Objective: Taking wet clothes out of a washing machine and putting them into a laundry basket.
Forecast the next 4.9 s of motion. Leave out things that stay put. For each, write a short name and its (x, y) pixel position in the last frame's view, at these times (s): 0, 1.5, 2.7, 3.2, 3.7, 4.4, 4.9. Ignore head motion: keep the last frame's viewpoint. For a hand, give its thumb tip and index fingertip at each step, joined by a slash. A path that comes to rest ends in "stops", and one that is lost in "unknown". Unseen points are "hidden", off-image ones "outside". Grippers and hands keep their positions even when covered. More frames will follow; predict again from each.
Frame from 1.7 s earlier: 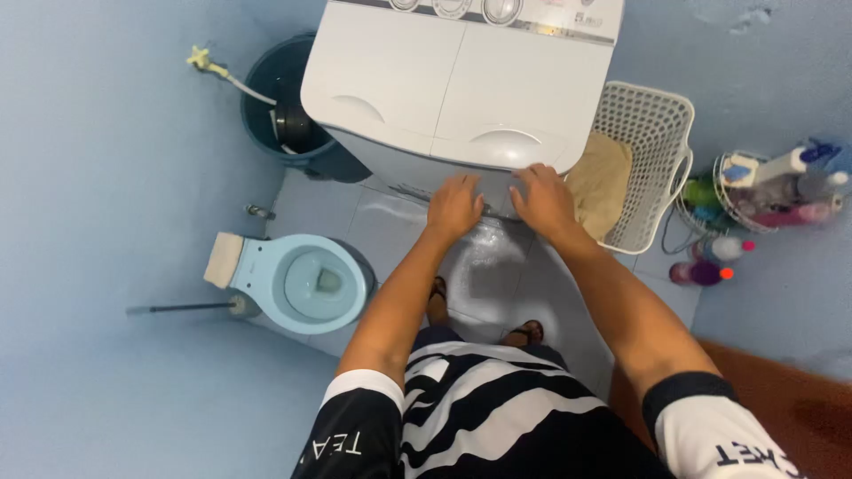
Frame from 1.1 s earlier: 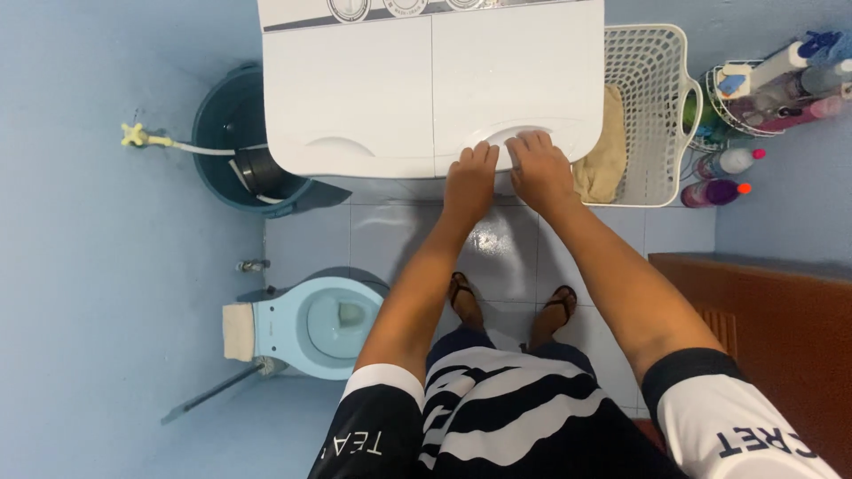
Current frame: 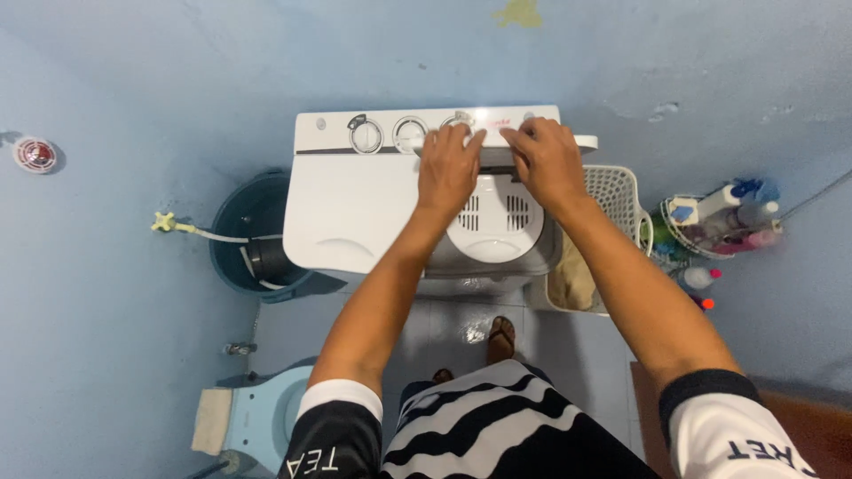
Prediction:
white rectangular spin dryer lid: (503, 144) (487, 112) stops
white vented inner lid: (494, 220) (486, 204) (485, 128) (499, 140) (486, 156) stops
white slotted plastic disc: hidden hidden (487, 214) (487, 214) (487, 214) (476, 224) (487, 233)
left hand: (477, 151)/(482, 131) (476, 250)/(479, 236) (475, 146)/(472, 107) (486, 184)/(482, 146) (468, 240)/(467, 214) (457, 248)/(455, 231) (466, 233)/(462, 202)
right hand: (513, 150)/(505, 134) (494, 245)/(495, 237) (506, 135)/(502, 109) (512, 170)/(522, 138) (504, 230)/(506, 214) (471, 233)/(472, 212) (481, 241)/(474, 228)

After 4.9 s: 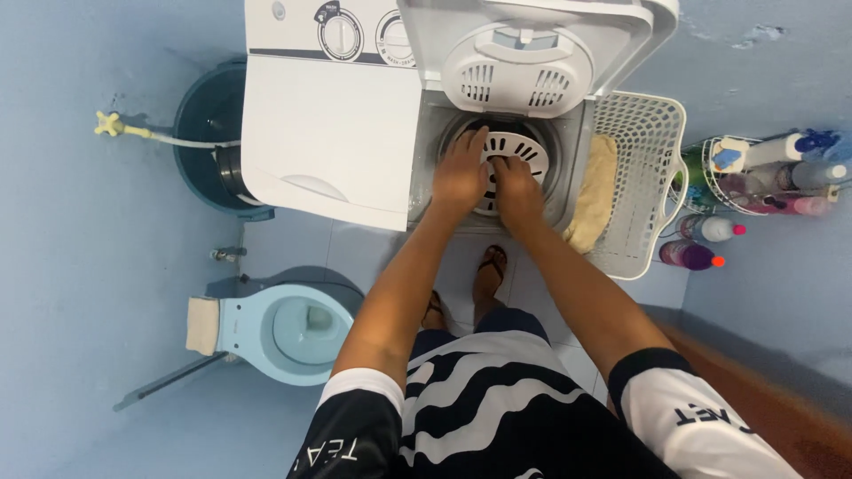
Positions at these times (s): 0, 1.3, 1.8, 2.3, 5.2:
white slotted plastic disc: (509, 168) (354, 147) (386, 125) stops
black shorts: hidden (503, 161) (503, 161) (507, 149) (633, 117)
left hand: (485, 166)/(483, 127) (320, 145)/(301, 137) (462, 182)/(461, 166) (489, 188)/(488, 177) (575, 122)/(569, 110)
right hand: (500, 177)/(494, 159) (469, 230)/(467, 205) (509, 196)/(509, 180) (514, 186)/(510, 176) (794, 53)/(776, 58)

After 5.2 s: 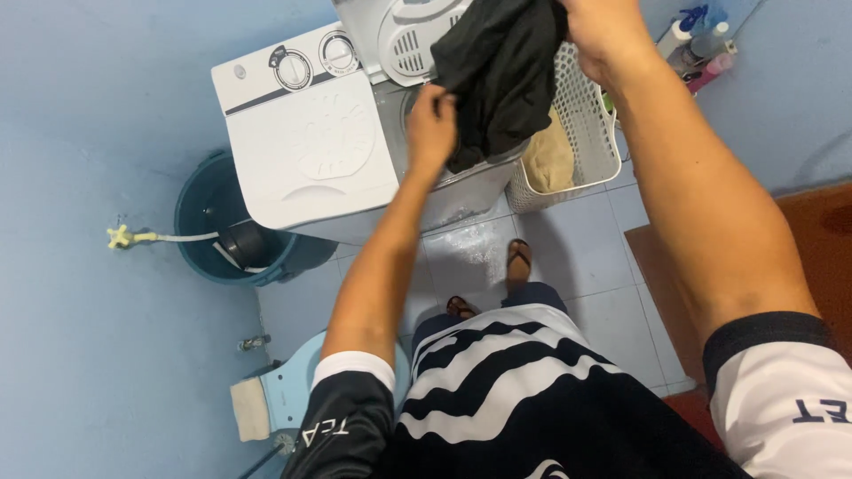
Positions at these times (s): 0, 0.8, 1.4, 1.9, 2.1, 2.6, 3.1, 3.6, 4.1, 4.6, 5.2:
black shorts: (498, 77) (469, 117) (470, 51) (508, 96) (514, 101) (511, 82) (461, 107) (475, 95) (484, 83) (531, 113) (534, 59)
left hand: (450, 97)/(442, 90) (387, 106)/(381, 88) (494, 118)/(457, 102) (414, 116)/(411, 96) (406, 137)/(397, 112) (354, 80)/(354, 59) (290, 48)/(305, 26) (281, 69)/(298, 50) (261, 37)/(272, 25) (337, 63)/(339, 44) (543, 104)/(519, 30)
right hand: outside (537, 63)/(532, 69) outside outside outside outside (629, 96)/(637, 75) outside outside outside (571, 7)/outside

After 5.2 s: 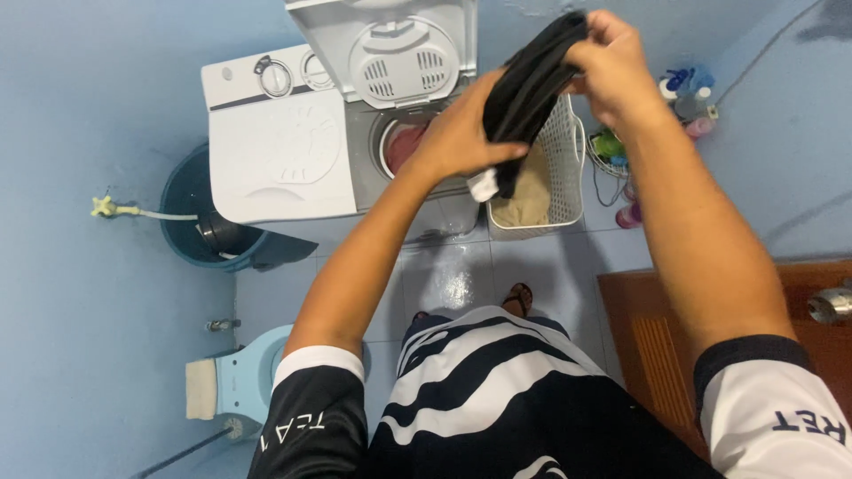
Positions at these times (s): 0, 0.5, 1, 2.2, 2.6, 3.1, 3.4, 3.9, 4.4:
black shorts: (528, 90) (558, 112) (578, 116) (499, 105) (511, 140) (506, 141) (513, 173) (495, 183) (490, 190)
right hand: (564, 49)/(561, 31) (683, 32)/(672, 42) (718, 26)/(702, 37) (573, 71)/(565, 83) (553, 122)/(558, 117) (549, 117)/(555, 109) (556, 203)/(559, 183) (517, 228)/(515, 215) (409, 193)/(402, 186)

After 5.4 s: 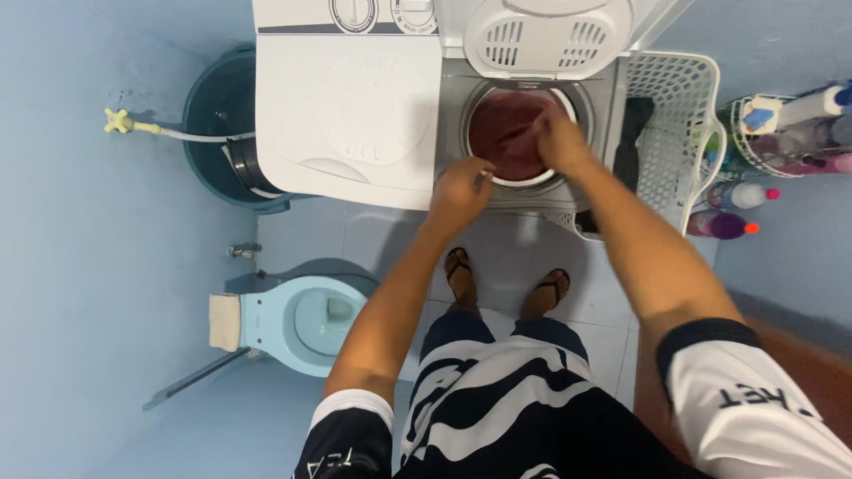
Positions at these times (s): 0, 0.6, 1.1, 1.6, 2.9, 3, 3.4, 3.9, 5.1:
pink shirt: (513, 133) (596, 78) (576, 101) (592, 95) (747, 104) (713, 106) (828, 157) outside (553, 166)
left hand: (490, 175)/(491, 168) (527, 135)/(532, 121) (564, 37)/(580, 19) outside outside outside (709, 29)/(669, 41) (716, 133)/(739, 97) (466, 144)/(468, 115)
right hand: (540, 127)/(540, 125) (714, 13)/(704, 3) (582, 161)/(601, 102) (732, 41)/(712, 36) (682, 167)/(710, 148) (726, 174)/(722, 166) outside outside (679, 113)/(693, 101)

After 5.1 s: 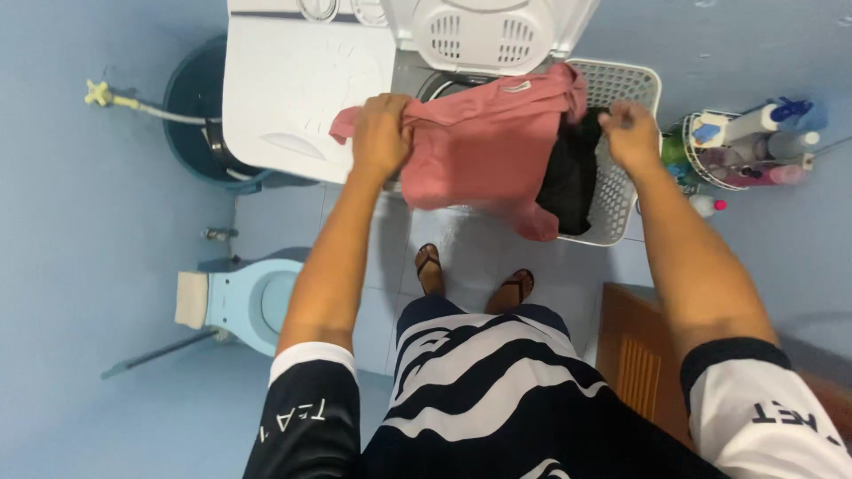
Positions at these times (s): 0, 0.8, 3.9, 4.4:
pink shirt: (482, 149) (450, 142) hidden (674, 133)
left hand: (407, 127)/(409, 100) (391, 178)/(385, 185) unknown
right hand: (604, 118)/(615, 108) (522, 150)/(518, 145) unknown

